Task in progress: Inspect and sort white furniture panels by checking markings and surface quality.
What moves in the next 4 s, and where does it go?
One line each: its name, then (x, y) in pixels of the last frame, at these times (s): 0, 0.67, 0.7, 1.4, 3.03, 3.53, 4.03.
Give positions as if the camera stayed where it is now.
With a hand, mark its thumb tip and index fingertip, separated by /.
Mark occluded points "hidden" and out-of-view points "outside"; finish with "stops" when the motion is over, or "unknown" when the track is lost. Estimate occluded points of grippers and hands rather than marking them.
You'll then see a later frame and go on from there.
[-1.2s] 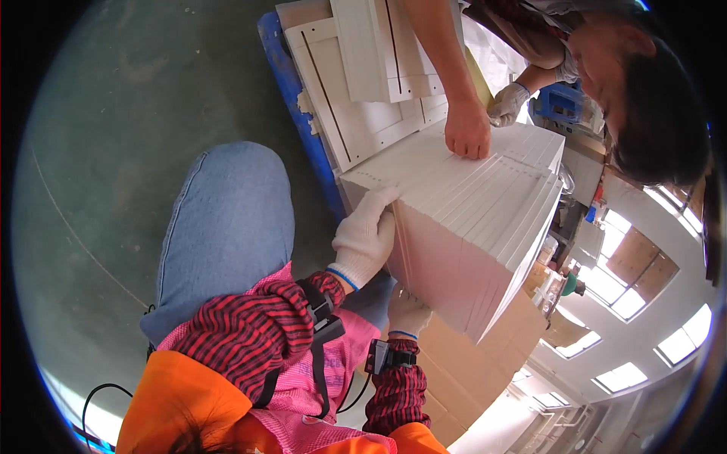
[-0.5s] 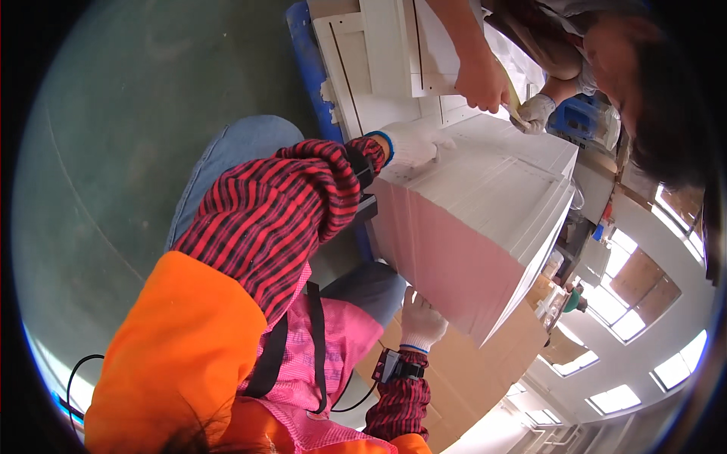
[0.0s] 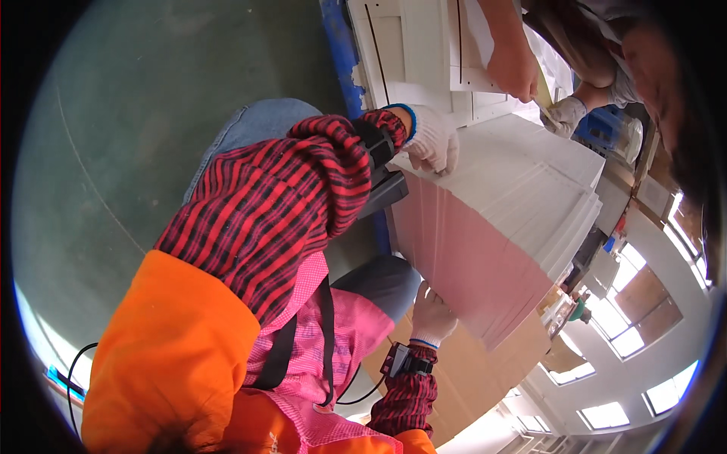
left hand: (438, 168)/(448, 173) (456, 156)/(484, 165) (461, 154)/(488, 164) (480, 151)/(512, 156) (398, 171)/(427, 178) (396, 174)/(427, 175) (448, 168)/(454, 156)
right hand: (453, 298)/(451, 283) (429, 294)/(437, 285) stops

